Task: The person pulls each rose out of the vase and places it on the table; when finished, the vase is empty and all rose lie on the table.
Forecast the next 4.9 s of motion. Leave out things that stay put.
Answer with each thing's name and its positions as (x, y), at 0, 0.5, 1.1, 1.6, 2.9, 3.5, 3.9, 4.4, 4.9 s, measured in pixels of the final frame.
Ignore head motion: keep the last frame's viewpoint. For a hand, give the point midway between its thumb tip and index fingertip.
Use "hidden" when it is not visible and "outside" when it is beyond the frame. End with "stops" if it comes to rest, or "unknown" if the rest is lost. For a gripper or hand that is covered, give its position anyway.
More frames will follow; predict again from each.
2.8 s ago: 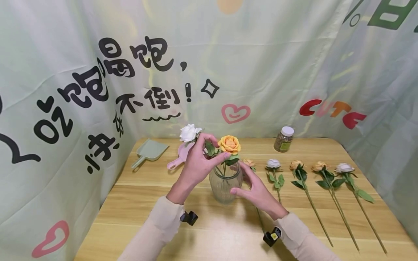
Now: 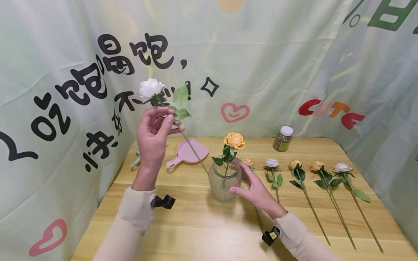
white rose: (170, 115) (186, 173) (191, 194) stops
orange rose: (229, 157) (229, 157) (229, 157) (229, 157) (232, 155) (223, 144) (203, 125) (160, 121) (152, 167)
left hand: (174, 114) (191, 167) (195, 188) (195, 188) (235, 163) (228, 148) (207, 125) (165, 121) (155, 164)

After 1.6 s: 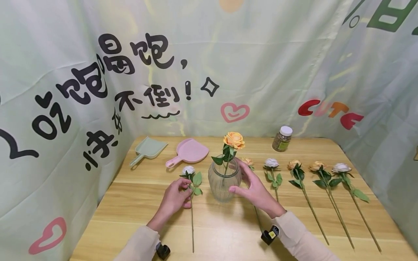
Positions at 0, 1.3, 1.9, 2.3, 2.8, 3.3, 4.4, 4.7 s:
orange rose: (229, 156) (231, 154) (223, 144) (203, 125) (160, 120) (152, 166) (151, 187) (148, 187)
left hand: (195, 188) (235, 162) (228, 147) (207, 125) (165, 120) (155, 163) (153, 181) (151, 180)

